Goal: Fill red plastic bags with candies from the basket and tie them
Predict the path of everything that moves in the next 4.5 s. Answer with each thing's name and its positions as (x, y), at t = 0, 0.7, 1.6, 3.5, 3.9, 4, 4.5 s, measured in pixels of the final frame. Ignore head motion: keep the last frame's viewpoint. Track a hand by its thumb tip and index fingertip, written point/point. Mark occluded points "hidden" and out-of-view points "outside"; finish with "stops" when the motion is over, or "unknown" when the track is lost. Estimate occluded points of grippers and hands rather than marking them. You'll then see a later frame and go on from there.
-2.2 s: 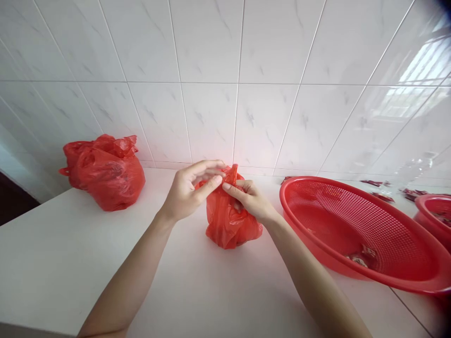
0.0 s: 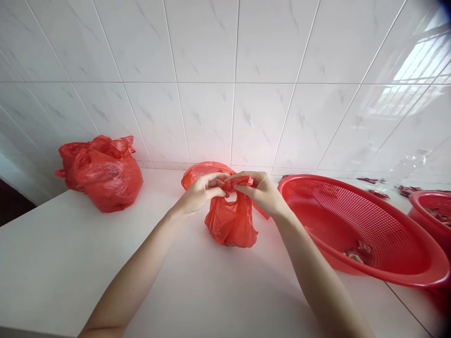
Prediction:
red plastic bag of candies: (231, 221) (230, 215) (227, 207) hidden (44, 225) stops
left hand: (227, 191)/(234, 176) (222, 180)/(226, 175) (207, 175)/(203, 173) unknown
right hand: (234, 185)/(226, 185) (235, 187)/(228, 186) (250, 203)/(251, 213) (270, 160)/(266, 162) (263, 163)/(259, 164) (261, 165)/(257, 166) (255, 171)/(252, 170)

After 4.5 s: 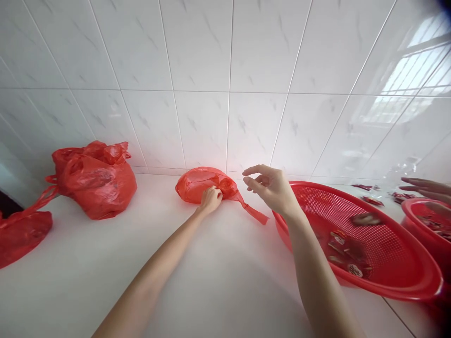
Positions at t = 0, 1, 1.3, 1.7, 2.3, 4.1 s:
red plastic bag: (208, 185) (217, 187) (220, 199) (222, 242) (220, 236) (225, 232)
left hand: (225, 196)/(225, 195) (196, 165)/(194, 171) (199, 173)/(198, 173) (229, 216)/(235, 220) (214, 239)/(211, 241) unknown
right hand: (245, 178)/(243, 178) (255, 197)/(248, 185) (265, 206)/(263, 201) (256, 211)/(259, 208) (241, 231)/(238, 236) (233, 231)/(233, 224)

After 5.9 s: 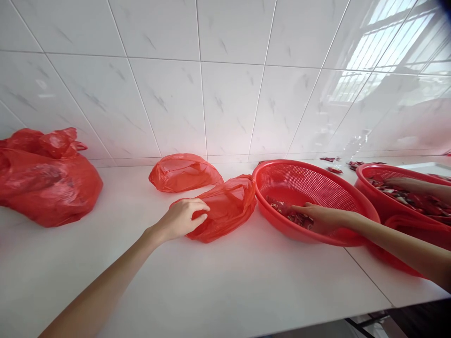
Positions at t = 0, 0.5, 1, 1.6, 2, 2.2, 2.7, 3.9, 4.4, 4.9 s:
red plastic bag: (220, 210) (219, 209) (212, 210) (212, 210) (215, 217) (212, 222) (218, 214) (220, 214) (209, 207) (198, 207)
handful of wrapped candies: hidden (292, 214) (299, 205) (315, 185) (239, 200) (206, 201) (207, 213) (207, 213) (207, 213) hidden
red perforated plastic basket: (314, 201) (314, 201) (317, 203) (326, 204) stops
left hand: (207, 215)/(211, 215) (214, 220)/(220, 221) (290, 255)/(284, 205) (248, 232)/(257, 221) (188, 216)/(192, 202) (186, 224)/(197, 210) (183, 213)/(199, 192) (187, 215)/(204, 186) (165, 194)/(177, 169) (145, 161)/(143, 150)

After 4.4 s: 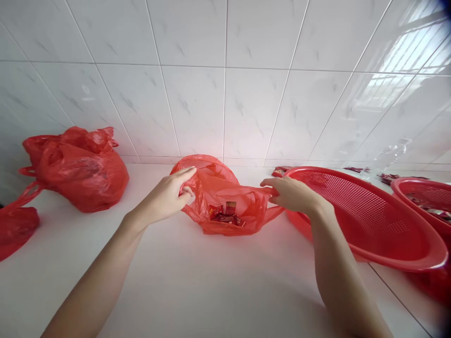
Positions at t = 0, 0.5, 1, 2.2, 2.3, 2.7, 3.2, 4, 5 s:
red plastic bag: (229, 208) (225, 208) (233, 215) (241, 212) (238, 215) (231, 221) (235, 219) (234, 221) (241, 218)
left hand: (187, 192)/(199, 169) (176, 160)/(174, 149) (246, 168)/(245, 152) (227, 159)/(231, 155) (230, 159)/(234, 155) (230, 162)/(231, 154) (244, 179)/(242, 172) (229, 171)/(230, 160) (245, 193)/(246, 180)
right hand: (273, 197)/(262, 188) (285, 155)/(282, 143) (247, 189)/(245, 146) (235, 185)/(232, 186) (228, 188)/(233, 193) (229, 175)/(236, 191) (233, 184)/(237, 192) (231, 175)/(240, 191) (237, 172)/(239, 193)

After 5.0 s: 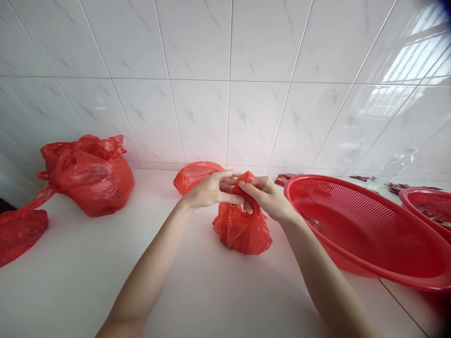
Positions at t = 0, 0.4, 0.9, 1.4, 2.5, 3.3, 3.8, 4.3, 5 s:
red plastic bag: (242, 226) (240, 226) (237, 217) (237, 212) (235, 219) (247, 226) (242, 232) (70, 218) (36, 234)
left hand: (247, 201)/(248, 188) (244, 195)/(246, 193) (237, 183)/(241, 172) (227, 174)/(226, 169) (247, 180)/(248, 171) (264, 203)/(254, 206) (246, 197)/(232, 208) (64, 198)/(42, 217) (176, 194)/(179, 185)
right hand: (240, 180)/(242, 201) (238, 180)/(235, 191) (249, 176)/(240, 176) (251, 199)/(247, 203) (244, 187)/(242, 192) (270, 164)/(269, 171) (270, 167)/(264, 167) (275, 166)/(270, 168) (262, 177)/(260, 174)

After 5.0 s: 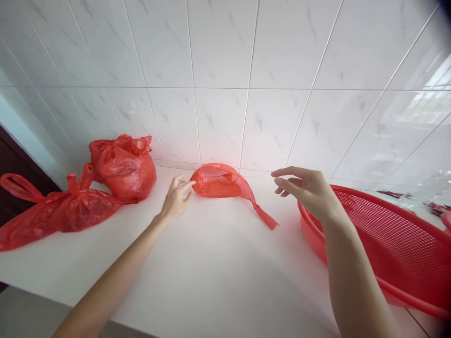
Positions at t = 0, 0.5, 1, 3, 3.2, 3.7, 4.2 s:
flat empty red plastic bag: (220, 181) (222, 180) (170, 157) (170, 171) stops
red bag stuffed with plastic bags: (127, 170) (127, 170) (127, 170) hidden (219, 173) (231, 168) (229, 173)
left hand: (191, 191)/(195, 182) (204, 189)/(200, 182) (166, 156)/(154, 143) unknown
right hand: (275, 181)/(273, 178) (274, 183)/(271, 179) (267, 187)/(264, 183) (258, 212)/(248, 200) (246, 222)/(234, 203) (231, 215)/(231, 184) (238, 191)/(243, 170)

